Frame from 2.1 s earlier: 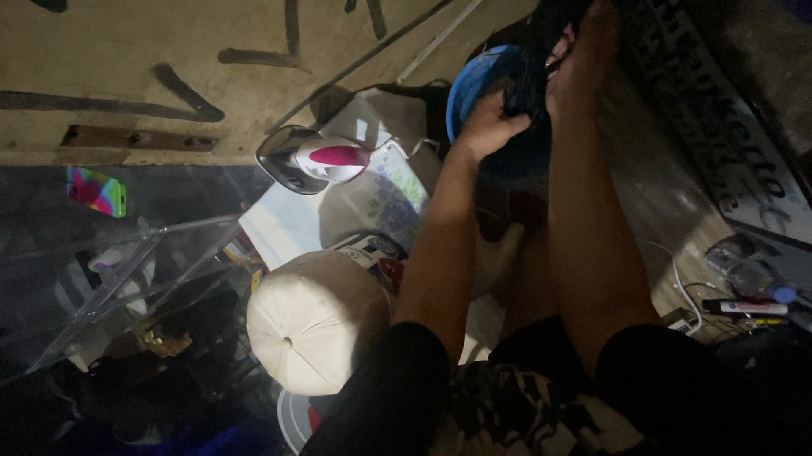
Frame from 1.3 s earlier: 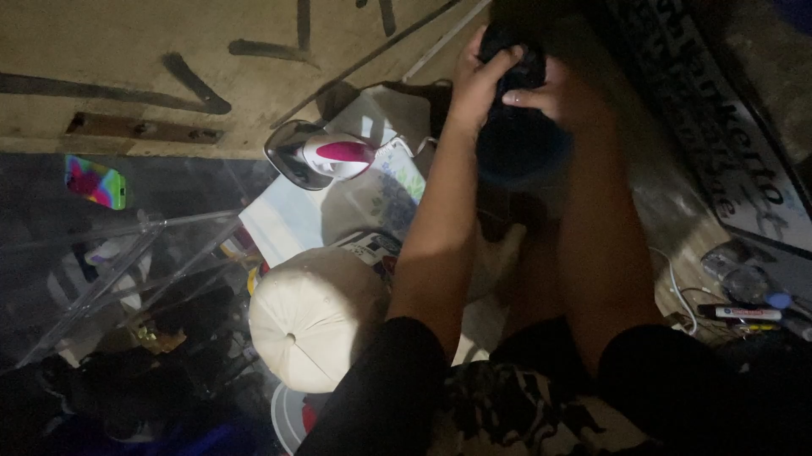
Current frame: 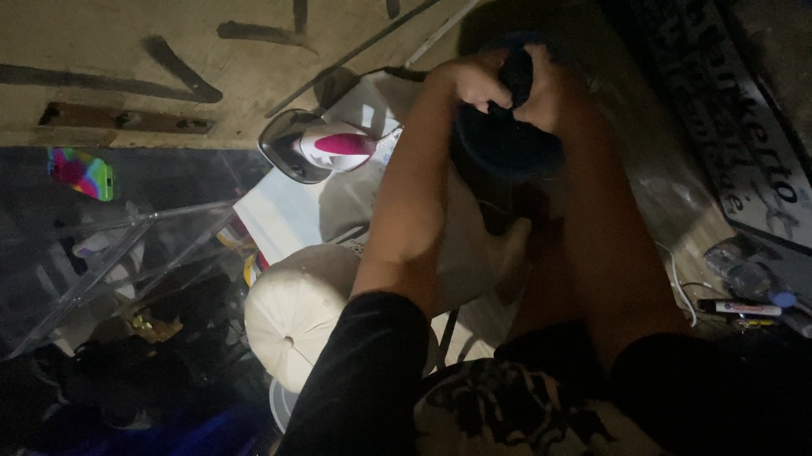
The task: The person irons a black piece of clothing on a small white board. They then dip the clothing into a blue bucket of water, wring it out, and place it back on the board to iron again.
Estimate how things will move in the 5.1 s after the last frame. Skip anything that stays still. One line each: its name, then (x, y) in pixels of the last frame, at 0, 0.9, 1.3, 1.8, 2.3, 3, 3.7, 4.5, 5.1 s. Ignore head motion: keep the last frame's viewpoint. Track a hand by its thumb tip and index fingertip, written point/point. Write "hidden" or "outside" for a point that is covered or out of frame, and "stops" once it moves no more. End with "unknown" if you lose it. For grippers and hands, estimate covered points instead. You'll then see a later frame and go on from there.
black cloth: (513, 79) (507, 97) (508, 96) (497, 96) (501, 94) (526, 86) (431, 273) (315, 208) (282, 229)
cream baseball cap: (304, 317) (304, 317) (304, 317) (304, 317) (304, 317) (304, 317) (304, 317) (277, 340) (258, 335)
left hand: (513, 104)/(515, 50) (498, 107)/(499, 98) (498, 94)/(506, 76) (493, 127)/(483, 116) (490, 97)/(498, 75) (501, 150)/(488, 80) (378, 339)/(385, 314) (181, 319)/(192, 255) (197, 271)/(205, 221)
right hand: (515, 111)/(526, 45) (499, 112)/(504, 106) (501, 114)/(503, 108) (506, 104)/(500, 78) (495, 112)/(494, 104) (520, 101)/(546, 68) (443, 226)/(438, 214) (294, 239)/(277, 207) (256, 250)/(246, 233)

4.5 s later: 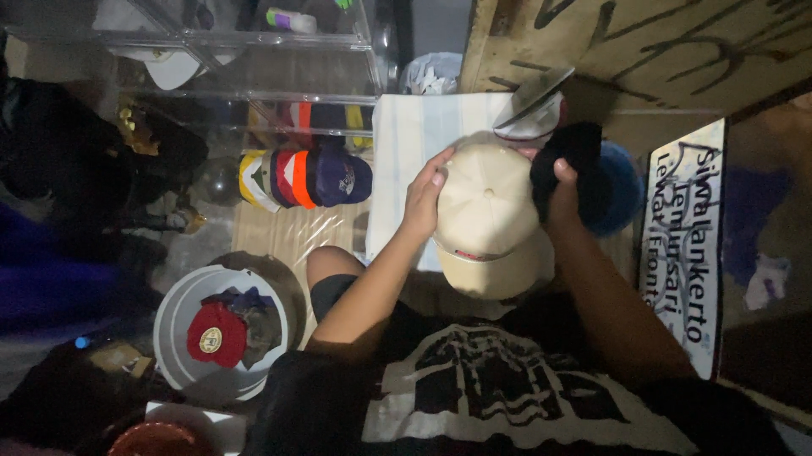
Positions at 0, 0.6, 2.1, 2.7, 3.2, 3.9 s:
black cloth: (567, 155) (531, 159) (500, 268) (500, 270) (450, 255) (461, 239)
cream baseball cap: (490, 213) (457, 213) (460, 225) stops
left hand: (438, 172)/(451, 149) (412, 166)/(424, 145) (471, 254)/(468, 251) (493, 293)/(491, 245) (431, 251)/(424, 243) (387, 229)/(384, 232)
right hand: (555, 160)/(519, 152) (511, 161)/(490, 155) (495, 268)/(504, 241) (495, 284)/(510, 247) (594, 224)/(594, 206) (615, 253)/(575, 201)

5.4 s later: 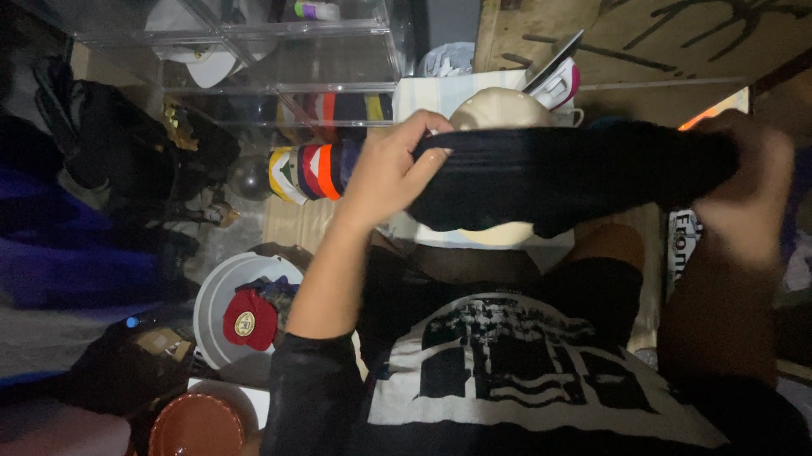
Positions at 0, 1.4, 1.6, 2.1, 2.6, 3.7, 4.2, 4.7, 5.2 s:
black cloth: (558, 175) (545, 144) (503, 133) (497, 165) (500, 167) (497, 173) (495, 172) (495, 170) (502, 176)
left hand: (434, 146)/(450, 137) (404, 62)/(396, 79) (408, 52)/(406, 58) (441, 142)/(442, 149) (404, 163)/(407, 177) (430, 240)/(421, 216) (459, 227)/(449, 222) (452, 226)/(452, 228) (460, 266)/(451, 252)

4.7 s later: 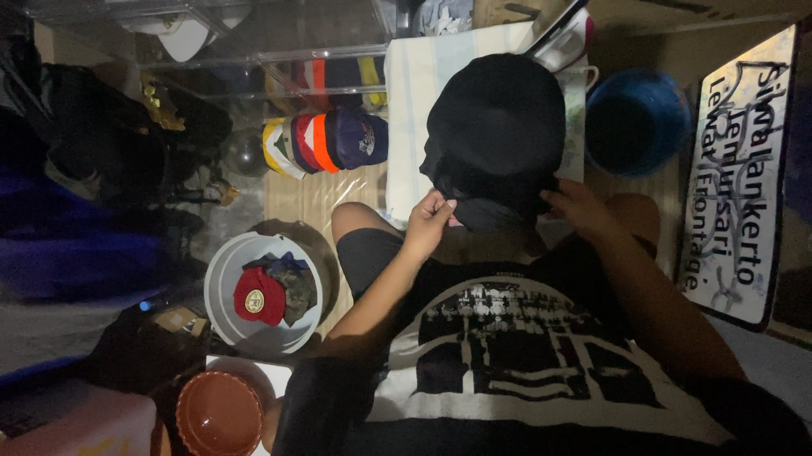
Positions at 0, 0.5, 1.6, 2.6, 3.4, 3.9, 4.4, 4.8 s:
white and pink iron: (562, 37) (562, 37) (562, 37) (562, 37) (561, 27) (553, 86) (513, 113) (515, 113)
left hand: (450, 204)/(450, 205) (459, 247)/(450, 232) (412, 174)/(410, 171) (420, 113)/(417, 104) (488, 118)/(467, 71) (486, 126)/(450, 72) (481, 127)/(449, 83) (481, 128)/(449, 84)
right hand: (546, 192)/(541, 186) (568, 226)/(589, 228) (584, 123)/(590, 109) (562, 80)/(555, 93) (576, 34)/(586, 23) (564, 49)/(589, 49) (527, 61)/(544, 75) (534, 69)/(545, 77)

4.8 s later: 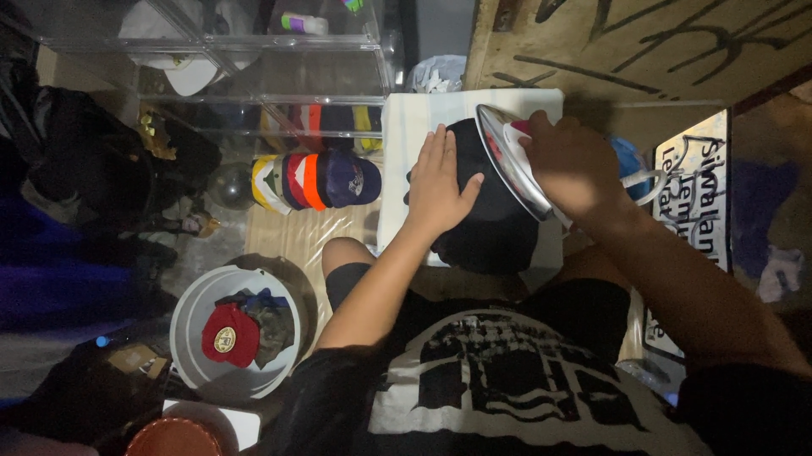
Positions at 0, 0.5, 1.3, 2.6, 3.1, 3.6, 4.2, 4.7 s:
white and pink iron: (521, 161) (519, 159) (514, 140) (500, 137) (503, 144) (508, 148) (501, 138) (520, 162)
right hand: (529, 126)/(537, 134) (523, 126)/(534, 131) (513, 112)/(530, 111) (493, 116)/(510, 108) (499, 124)/(519, 121) (498, 124)/(520, 117) (492, 116)/(510, 110) (538, 169)/(554, 168)

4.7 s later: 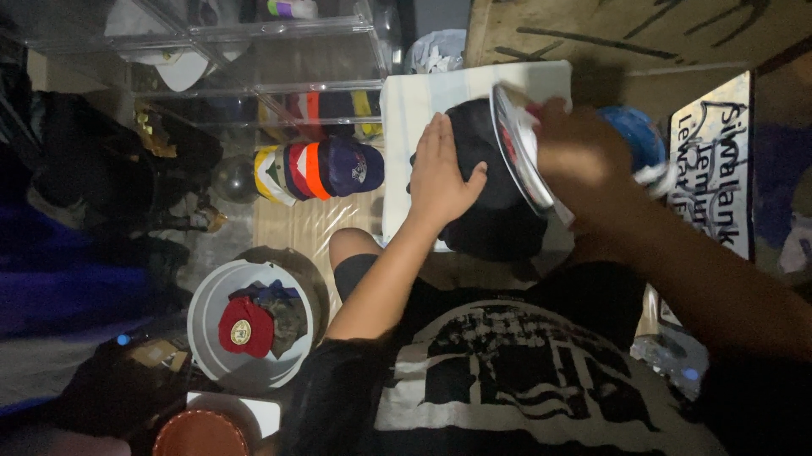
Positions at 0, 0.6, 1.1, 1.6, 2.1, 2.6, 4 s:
white and pink iron: (528, 149) (526, 150) (528, 151) (529, 185) (535, 167) (520, 142) (518, 135)
left hand: (484, 165)/(446, 118) (478, 239)/(471, 227) (468, 239)/(459, 237) (472, 165)/(453, 127) stops
right hand: (547, 156)/(565, 153) (545, 154)/(564, 150) (542, 158)/(560, 156) (538, 177)/(557, 172) (546, 140)/(566, 140) (511, 110)/(530, 106) (507, 105)/(526, 96)

